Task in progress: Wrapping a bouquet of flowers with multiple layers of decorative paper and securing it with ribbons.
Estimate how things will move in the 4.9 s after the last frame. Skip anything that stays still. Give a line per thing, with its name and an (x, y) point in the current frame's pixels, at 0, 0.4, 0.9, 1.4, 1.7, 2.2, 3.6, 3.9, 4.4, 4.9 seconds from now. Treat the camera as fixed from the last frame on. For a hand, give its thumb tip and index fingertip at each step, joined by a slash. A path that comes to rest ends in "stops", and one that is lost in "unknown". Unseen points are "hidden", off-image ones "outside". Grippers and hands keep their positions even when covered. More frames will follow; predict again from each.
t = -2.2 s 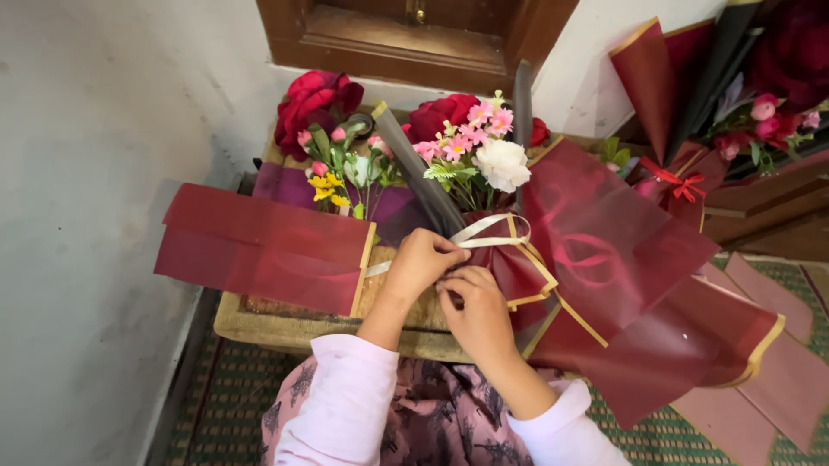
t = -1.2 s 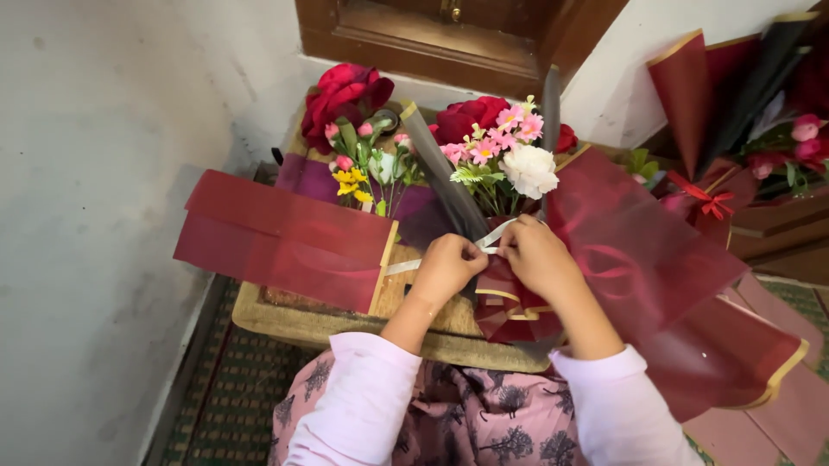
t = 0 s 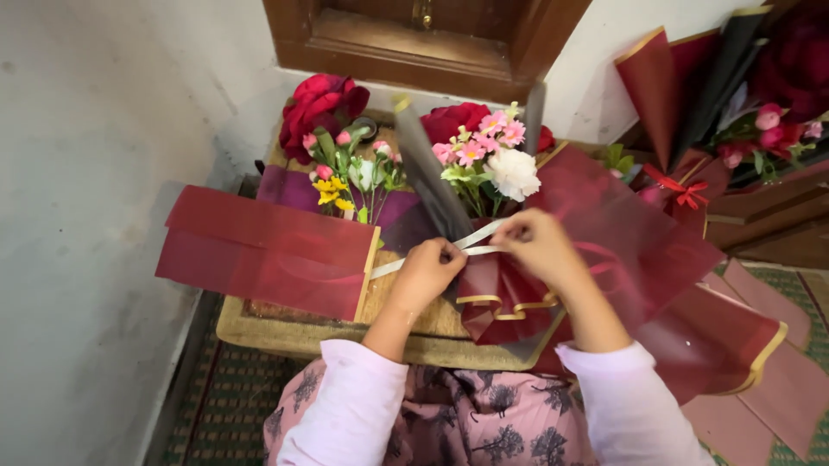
wrapped bouquet with red rose, pink daisies and white flower: (482, 201) (482, 201) (475, 190) (507, 161) (492, 175) (490, 152) (493, 158) (495, 162) (485, 149) (485, 151)
cream ribbon: (466, 246) (468, 247) (468, 242) (479, 236) (502, 241) (485, 236) (479, 246) stops
left hand: (461, 258)/(456, 262) (475, 252)/(444, 236) (469, 248)/(417, 245) (477, 242)/(452, 201) (465, 261)/(446, 244) (483, 230)/(463, 210) (478, 238)/(459, 198) (474, 240)/(459, 206) (478, 229)/(457, 195) (474, 235)/(455, 201)
right hand: (502, 241)/(501, 235) (517, 254)/(529, 254) (505, 250)/(514, 252) (501, 252)/(523, 217) (495, 248)/(525, 214) (489, 225)/(506, 206) (483, 222)/(503, 206) (487, 224)/(502, 210) (504, 214)/(507, 202) (506, 220)/(512, 202)

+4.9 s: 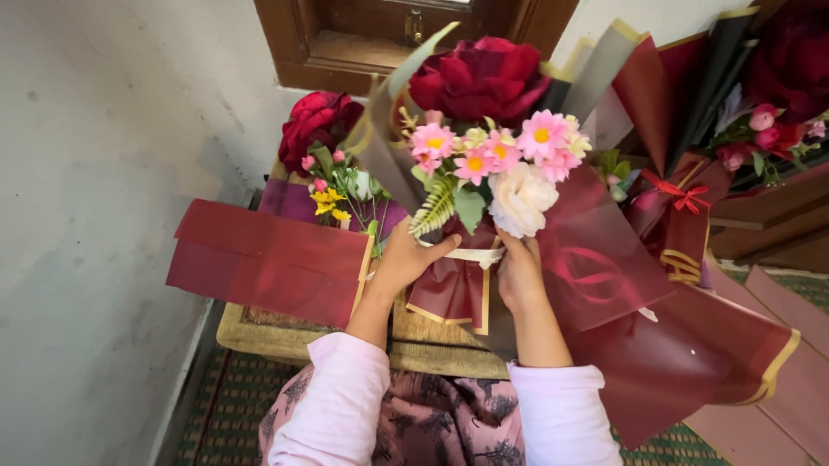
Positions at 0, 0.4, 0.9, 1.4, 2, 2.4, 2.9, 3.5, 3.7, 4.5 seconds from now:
wrapped bouquet with red rose, pink daisies and white flower: (474, 162) (468, 153) (491, 151) (480, 159) (490, 162) (496, 155) (476, 160) (465, 158) stops
cream ribbon: (469, 255) (462, 246) (452, 231) (453, 236) (460, 237) (457, 230) (452, 239) (445, 238) (452, 236) (452, 234)
left hand: (463, 244)/(445, 211) (461, 238)/(443, 207) (407, 195)/(384, 173) (469, 247)/(440, 208) (466, 240)/(444, 200) (470, 239)/(440, 190) (460, 253)/(434, 211) (456, 252)/(435, 221) (447, 245)/(432, 220) (447, 242)/(434, 211)
right hand: (498, 229)/(505, 212) (471, 250)/(489, 213) (491, 240)/(504, 216) (474, 242)/(489, 212) (489, 243)/(492, 222) (485, 233)/(501, 212) (474, 246)/(489, 211) (469, 246)/(484, 215) (471, 244)/(486, 212) (469, 237)/(491, 205)

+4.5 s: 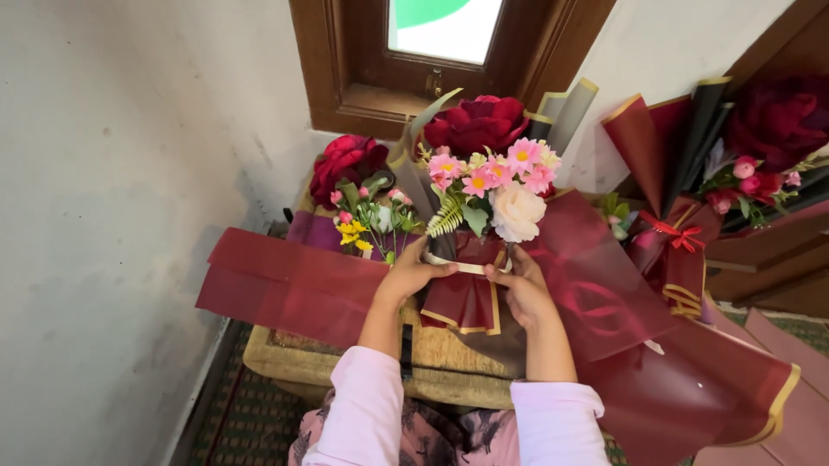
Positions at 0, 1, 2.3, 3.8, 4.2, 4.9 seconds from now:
left hand: (462, 274)/(449, 247) (482, 260)/(447, 226) (478, 266)/(449, 225) (471, 256)/(443, 226) (474, 254)/(450, 221) (473, 277)/(457, 262)
right hand: (483, 270)/(502, 242) (485, 270)/(496, 246) (484, 270)/(495, 247) (510, 216)/(502, 211) (538, 232)/(577, 219) (475, 261)/(492, 259)

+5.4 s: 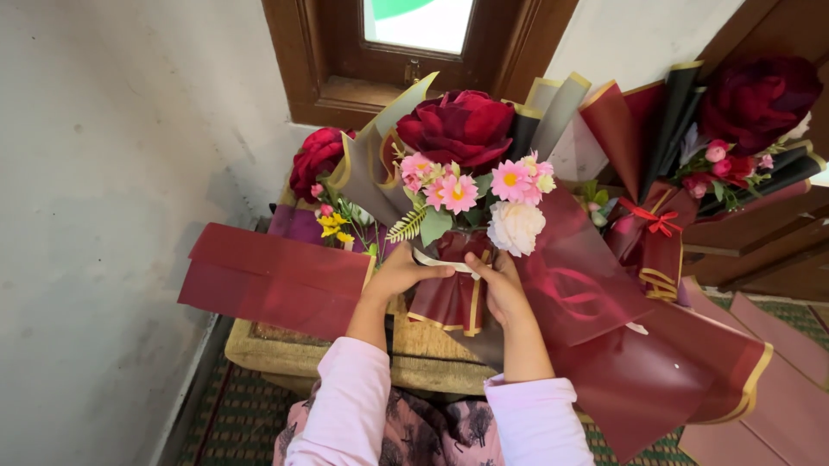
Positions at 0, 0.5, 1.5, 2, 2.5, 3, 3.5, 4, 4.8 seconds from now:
wrapped bouquet with red rose, pink daisies and white flower: (460, 197) (453, 186) (460, 198) (474, 204) (476, 207) (477, 218) (481, 215) (475, 220) (473, 219)
cream ribbon: (453, 265) (458, 260) (455, 268) (464, 270) (463, 275) (464, 280) (465, 281) (460, 279) (438, 279)
left hand: (454, 280)/(445, 248) (448, 273)/(433, 243) (449, 282)/(435, 236) (450, 281)/(438, 233) (444, 285)/(424, 230) (434, 281)/(422, 239) (435, 282)/(426, 249) (436, 277)/(426, 253) (412, 299)/(381, 286)
right hand: (466, 258)/(477, 245) (500, 246)/(490, 234) (484, 246)/(495, 250) (551, 230)/(561, 194) (513, 236)/(533, 205) (550, 228)/(530, 222) (517, 233)/(503, 207) (518, 234)/(501, 235) (507, 248)/(504, 259)

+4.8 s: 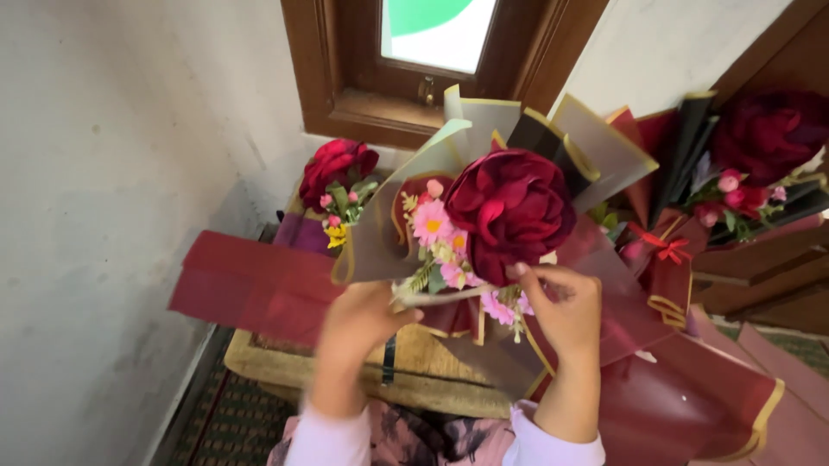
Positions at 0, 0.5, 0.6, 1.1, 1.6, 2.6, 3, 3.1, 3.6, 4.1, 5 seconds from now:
wrapped bouquet with red rose, pink daisies and white flower: (486, 239) (483, 233) (486, 233) (484, 231) (483, 236) (479, 221) (485, 211) (482, 213) (480, 215) (485, 212) (478, 239)
cream ribbon: (447, 298) (481, 276) stops
left hand: (421, 317)/(390, 302) (481, 233)/(470, 210) (483, 231)/(472, 214) (495, 298)/(496, 270) (483, 252)/(460, 273) (456, 236)/(435, 245) (459, 213)/(462, 187) (468, 219)/(476, 180) (489, 196)/(467, 182) (480, 187)/(474, 178) (471, 209)/(466, 207)
right hand: (519, 270)/(516, 281) (509, 277)/(510, 278) (514, 278)/(513, 275) (519, 270)/(513, 264) (514, 269)/(506, 279) (521, 225)/(525, 223) (514, 234)/(513, 232) (509, 240)/(511, 237) (508, 237)/(511, 223) (499, 228)/(511, 203) (492, 236)/(503, 211)

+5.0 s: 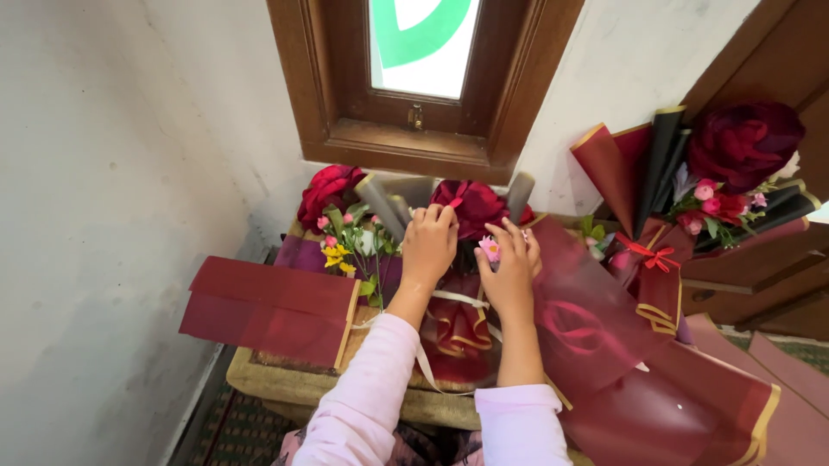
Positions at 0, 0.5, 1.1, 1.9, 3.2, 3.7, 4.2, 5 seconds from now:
wrapped bouquet with red rose, pink daisies and white flower: (464, 256) (461, 267) (452, 273) stops
left hand: (456, 229)/(450, 226) (453, 249)/(446, 244) (442, 244)/(437, 217) (453, 251)/(448, 249) (450, 247)/(439, 241) (451, 246)/(441, 242) (460, 263)/(455, 256) (437, 259)/(435, 255)
right hand: (477, 253)/(486, 228) (486, 248)/(488, 242) (485, 251)/(489, 224) (470, 257)/(469, 238) (455, 270)/(468, 275) (477, 250)/(484, 249) (466, 273)/(464, 251) (477, 286)/(461, 281)

